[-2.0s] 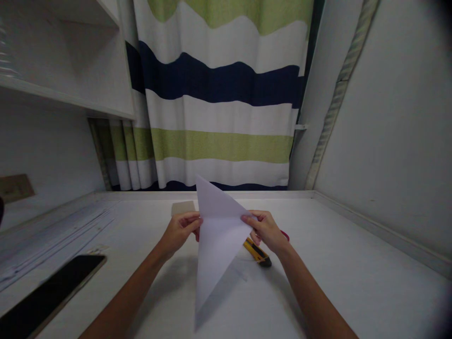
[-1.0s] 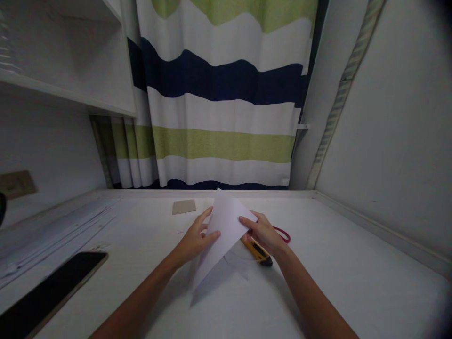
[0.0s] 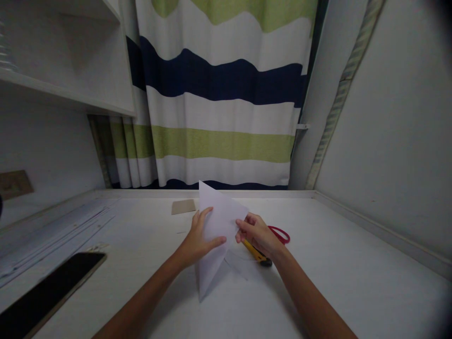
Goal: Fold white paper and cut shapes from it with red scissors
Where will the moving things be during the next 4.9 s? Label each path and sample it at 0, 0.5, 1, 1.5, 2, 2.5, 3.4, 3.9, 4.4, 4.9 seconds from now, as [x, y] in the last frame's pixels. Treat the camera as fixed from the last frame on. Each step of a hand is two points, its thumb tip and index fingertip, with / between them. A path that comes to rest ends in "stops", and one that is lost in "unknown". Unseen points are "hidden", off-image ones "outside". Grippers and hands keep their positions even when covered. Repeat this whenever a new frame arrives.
white square paper sheet: [219, 226] [219, 223] [224, 212] [223, 213] [217, 213] [213, 200] [218, 213] [217, 222] [217, 225] [218, 228]
left hand: [223, 237]/[211, 209] [232, 258]/[216, 209] [229, 245]/[217, 209] [227, 241]/[217, 212] [209, 219]/[209, 213] [189, 207]/[190, 206] [200, 209]/[206, 202] [203, 212]/[206, 211] [207, 216]/[210, 214] [202, 215]/[207, 212]
right hand: [238, 222]/[234, 220] [233, 228]/[226, 218] [235, 229]/[226, 214] [229, 230]/[227, 221] [233, 220]/[231, 227] [245, 211]/[244, 218] [240, 216]/[242, 225] [243, 212]/[238, 225] [239, 217]/[237, 227] [243, 220]/[240, 225]

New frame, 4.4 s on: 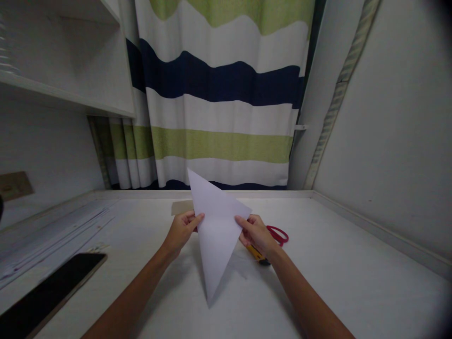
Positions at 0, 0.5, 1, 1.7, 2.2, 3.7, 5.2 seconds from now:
white square paper sheet: [217, 225] [217, 228] [208, 241] [224, 226] [227, 225] [226, 239] [224, 229]
left hand: [206, 216]/[209, 214] [202, 215]/[206, 212] [197, 216]/[202, 218] [205, 227]/[211, 219] [202, 225]/[207, 207] [209, 230]/[218, 229] [200, 210]/[203, 206]
right hand: [238, 217]/[236, 227] [242, 220]/[239, 225] [237, 232]/[229, 222] [238, 220]/[231, 212] [243, 217]/[238, 207] [234, 227]/[235, 228] [238, 219]/[238, 219]

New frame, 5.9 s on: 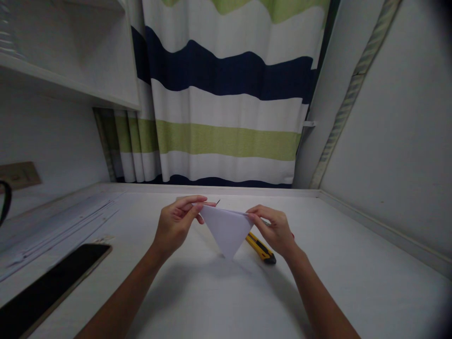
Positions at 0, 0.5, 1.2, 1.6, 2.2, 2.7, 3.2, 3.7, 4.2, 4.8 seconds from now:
white square paper sheet: [227, 228] [224, 225] [215, 230] [218, 230] [219, 229] [219, 232] [210, 228] [208, 230] [208, 223] [214, 227]
left hand: [203, 207]/[206, 200] [198, 202]/[200, 193] [197, 202]/[199, 192] [198, 203]/[201, 192] [196, 201]/[198, 190] [194, 201]/[196, 189] [191, 199]/[194, 189] [192, 201]/[196, 188] [192, 200]/[196, 188] [190, 198]/[193, 185]
right hand: [250, 217]/[248, 223] [245, 216]/[247, 199] [240, 224]/[241, 222] [243, 222]/[246, 223] [239, 219]/[236, 216] [241, 217]/[236, 214] [237, 224]/[237, 220] [235, 233]/[235, 231] [232, 227]/[229, 212] [238, 217]/[232, 215]

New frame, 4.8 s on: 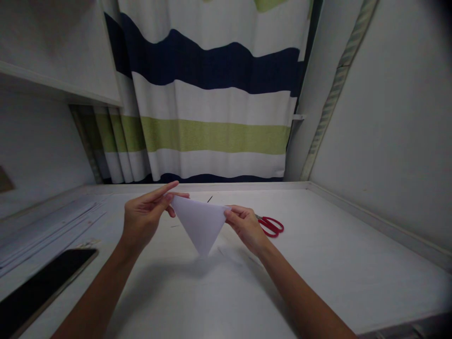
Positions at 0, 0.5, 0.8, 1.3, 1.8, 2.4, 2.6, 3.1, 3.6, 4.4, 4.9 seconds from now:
white square paper sheet: [201, 223] [201, 222] [203, 222] [205, 222] [209, 229] [204, 231] [205, 231] [205, 230] [201, 218] [222, 210] [207, 238]
left hand: [175, 196]/[177, 182] [174, 197]/[177, 182] [175, 197]/[178, 181] [178, 197]/[177, 180] [180, 197]/[179, 183] [180, 196]/[179, 183] [180, 197]/[179, 183] [180, 196]/[178, 183] [179, 196]/[178, 185] [178, 211]/[181, 204] [192, 203]/[196, 195]
right hand: [226, 212]/[219, 211] [228, 211]/[220, 207] [229, 211]/[221, 208] [230, 210]/[222, 207] [229, 210]/[223, 213] [216, 226]/[211, 225] [216, 226]/[211, 224] [216, 225]/[211, 223] [201, 254]/[212, 202] [240, 203]/[235, 205] [230, 209]/[226, 220]

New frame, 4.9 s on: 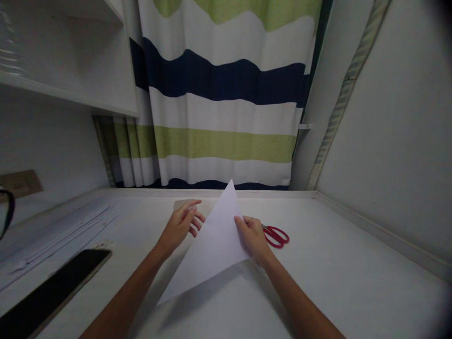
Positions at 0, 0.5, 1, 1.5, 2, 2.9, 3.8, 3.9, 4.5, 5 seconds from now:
white square paper sheet: [214, 245] [220, 234] [234, 225] [232, 225] [226, 220] [215, 219] [215, 242] [215, 232] [220, 208] [202, 218]
left hand: [201, 210]/[204, 202] [203, 218]/[207, 201] [215, 253]/[221, 222] [215, 253]/[220, 219] [202, 212]/[209, 214] [193, 208]/[198, 211] [182, 218]/[183, 219] [183, 210]/[187, 204] [177, 196]/[186, 194] [188, 204]/[187, 201]
right hand: [236, 218]/[232, 228] [244, 213]/[238, 220] [248, 211]/[244, 219] [249, 210]/[244, 216] [248, 210]/[239, 214] [244, 218]/[238, 221] [251, 227]/[249, 227] [253, 224]/[250, 223] [252, 222]/[241, 215] [232, 243]/[222, 242]

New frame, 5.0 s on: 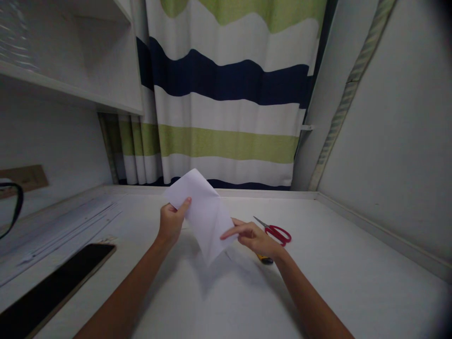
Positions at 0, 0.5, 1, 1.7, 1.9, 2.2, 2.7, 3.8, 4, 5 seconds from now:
white square paper sheet: [206, 215] [224, 221] [217, 243] [216, 248] [216, 248] [212, 250] [211, 255] [206, 253] [204, 244] [209, 238]
left hand: [193, 201]/[192, 198] [216, 234]/[225, 228] [220, 223]/[216, 192] [219, 222]/[225, 213] [218, 220]/[225, 214] [217, 220]/[224, 215] [217, 219]/[224, 217] [215, 223]/[222, 215] [212, 218]/[221, 210] [216, 227]/[218, 219]
right hand: [236, 239]/[226, 238] [238, 228]/[237, 215] [238, 227]/[234, 227] [235, 225]/[232, 225] [235, 226]/[232, 226] [234, 227]/[232, 228] [234, 228]/[232, 229] [220, 220]/[218, 214] [215, 216]/[211, 209] [230, 210]/[226, 215]

